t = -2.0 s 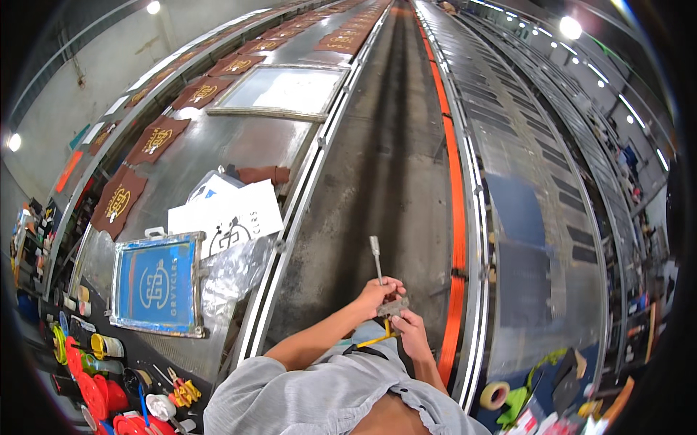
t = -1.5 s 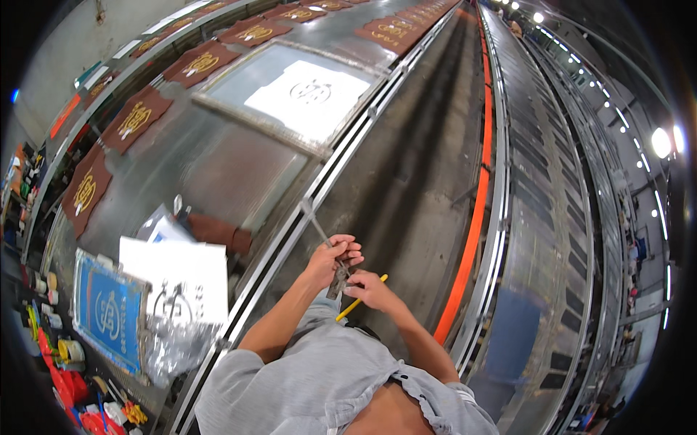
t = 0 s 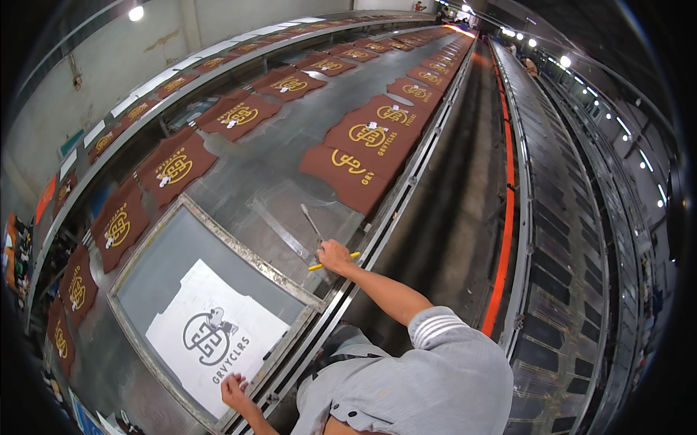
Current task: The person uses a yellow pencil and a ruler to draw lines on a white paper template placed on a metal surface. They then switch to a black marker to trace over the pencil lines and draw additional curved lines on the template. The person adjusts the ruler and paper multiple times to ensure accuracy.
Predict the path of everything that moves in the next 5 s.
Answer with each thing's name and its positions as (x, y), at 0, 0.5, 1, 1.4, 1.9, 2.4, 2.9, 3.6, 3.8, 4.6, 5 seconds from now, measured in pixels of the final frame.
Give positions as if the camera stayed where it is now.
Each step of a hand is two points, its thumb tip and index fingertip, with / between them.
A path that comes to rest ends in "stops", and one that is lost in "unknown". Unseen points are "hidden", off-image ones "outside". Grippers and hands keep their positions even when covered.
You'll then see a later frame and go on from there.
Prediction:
yellow-handled T socket wrench: (322, 243) (312, 237) (309, 228) stops
small metal T bracket: (325, 250) (319, 243) (353, 292) (340, 346) (346, 340) (352, 336) (333, 307) (349, 296) (330, 312) (255, 424) (256, 420)
large metal-framed printing screen: (209, 310) (209, 310) (209, 310) (214, 319) (206, 319) (202, 325) (215, 329) stops
left hand: (229, 376)/(234, 375) (262, 416)/(263, 414) (274, 383)/(259, 372) (272, 374)/(259, 366) (275, 367)/(266, 362) (265, 374)/(250, 366) (270, 381)/(256, 372) (288, 367)/(276, 362) (292, 363)/(278, 357) (216, 414)/(221, 411) (219, 413)/(222, 411)
right hand: (318, 251)/(323, 250) (318, 241)/(322, 242) (350, 295)/(348, 299) (343, 347)/(343, 352) (348, 344)/(345, 346) (353, 340)/(350, 342) (332, 309)/(334, 316) (352, 300)/(351, 307) (332, 314)/(331, 319) (242, 422)/(263, 425) (246, 420)/(265, 418)

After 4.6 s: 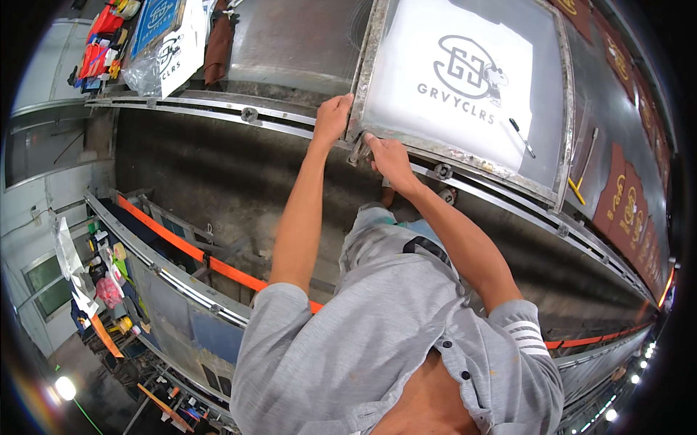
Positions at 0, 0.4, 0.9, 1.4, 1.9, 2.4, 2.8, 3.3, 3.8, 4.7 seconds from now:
small metal T bracket: (359, 148) (363, 146) (421, 166) (388, 157) (420, 163) (475, 168) (457, 164) (446, 170) (449, 170) (452, 168)
large metal-framed printing screen: (468, 70) (469, 68) (468, 66) (474, 67) (473, 70) (469, 58) (468, 57) (460, 65) (465, 59) (465, 56)
left hand: (351, 96)/(352, 100) (352, 98)/(352, 101) (357, 94)/(359, 93) (377, 111)/(376, 95) (375, 110)/(378, 97) (347, 93)/(351, 84) (338, 85)/(324, 74) (326, 94)/(318, 82) stops
right hand: (367, 135)/(371, 161) (370, 138)/(379, 158) (431, 158)/(426, 178) (386, 153)/(386, 176) (423, 157)/(415, 170) (475, 173)/(466, 187) (521, 168)/(520, 171) (540, 133)/(550, 137) stops

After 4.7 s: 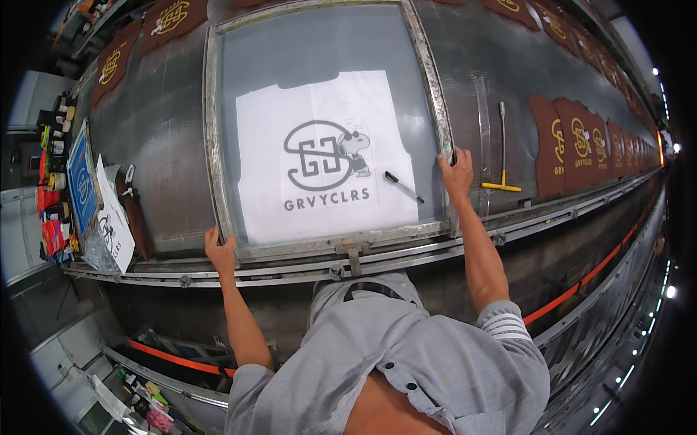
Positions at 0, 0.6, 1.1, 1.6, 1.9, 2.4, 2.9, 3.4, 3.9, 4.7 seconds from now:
yellow-handled T socket wrench: (504, 154) (504, 154) (504, 154) (504, 154) (504, 154) (504, 154) (497, 149) (526, 165) (452, 282) (356, 304)
left hand: (231, 236)/(220, 227) (233, 235)/(220, 224) (234, 234)/(222, 223) (234, 228)/(212, 220) (313, 254)/(310, 236) (329, 247)/(331, 231) (332, 246)/(335, 235) (327, 246)/(329, 236) (335, 244)/(341, 223) (360, 261)/(354, 229)
right hand: (441, 157)/(454, 148) (442, 153)/(456, 145) (443, 153)/(457, 145) (442, 155)/(455, 144) (416, 189)/(423, 173) (397, 191)/(402, 180) (493, 168)/(499, 165) (541, 180)/(529, 175) (495, 278)/(488, 270) (392, 274)/(380, 267)

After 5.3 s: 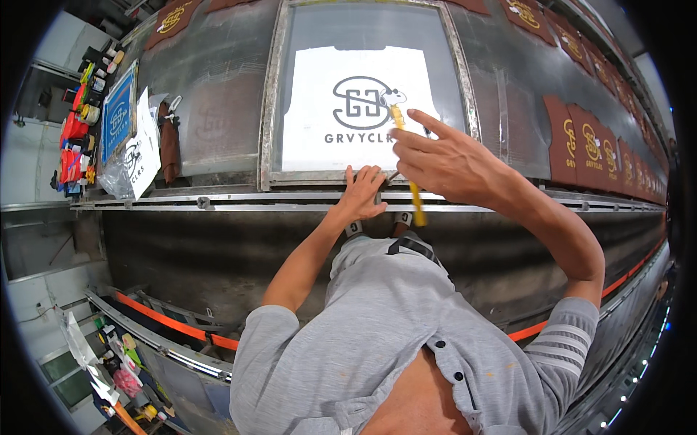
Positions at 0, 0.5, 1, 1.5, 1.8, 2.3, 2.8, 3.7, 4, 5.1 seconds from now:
yellow-handled T socket wrench: (401, 169) (426, 166) (405, 171) (410, 153) (405, 163) (416, 171) (408, 164) (424, 166) (419, 159) (411, 159)
right hand: (415, 166)/(410, 160) (427, 136)/(420, 151) (404, 173)/(398, 156) (410, 166)/(406, 153) (414, 181)/(407, 172) (409, 184)/(417, 165) (403, 175)/(407, 158) (419, 147)/(423, 144) (407, 168)/(404, 151) (380, 134)/(386, 153)

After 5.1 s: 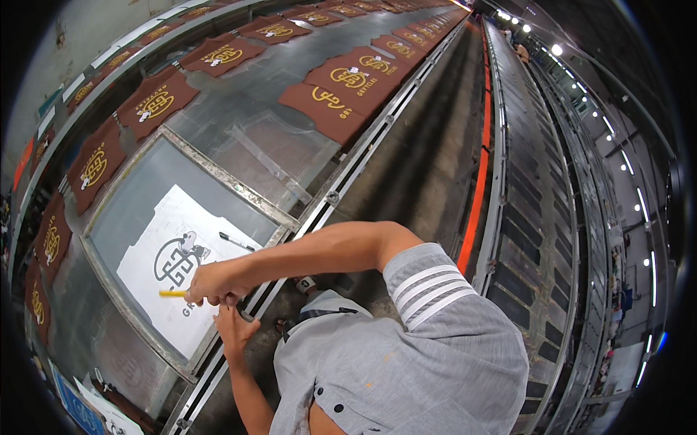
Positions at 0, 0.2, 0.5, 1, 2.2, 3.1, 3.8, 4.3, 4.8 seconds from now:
right hand: (184, 297)/(199, 303) (197, 275)/(203, 289) (194, 294)/(190, 272) (207, 305)/(204, 289) (215, 298)/(205, 289) (214, 303)/(206, 292) (208, 291)/(206, 284) (200, 285)/(204, 291) (222, 296)/(209, 289)

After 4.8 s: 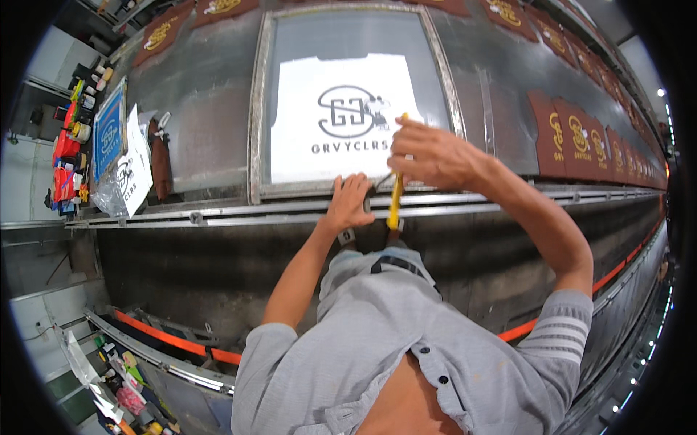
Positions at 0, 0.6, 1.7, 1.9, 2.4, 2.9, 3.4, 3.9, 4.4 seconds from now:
yellow-handled T socket wrench: (394, 174) (398, 171) (397, 167) (409, 165) (407, 170) (382, 165) (393, 168) (390, 178) (382, 181)
left hand: (372, 216)/(368, 184) (374, 216)/(374, 185) (379, 212)/(378, 182) (381, 213)/(379, 183) (378, 214)/(376, 180) (363, 213)/(363, 181) (365, 214)/(365, 186) (359, 200)/(355, 181) (356, 194)/(354, 182)
right hand: (401, 179)/(398, 162) (405, 141)/(396, 153) (396, 146)/(409, 160) (425, 136)/(421, 148) (416, 152)/(428, 132) (377, 172)/(392, 158) (395, 148)/(384, 164) (395, 187)/(399, 188) (396, 178)/(403, 180)

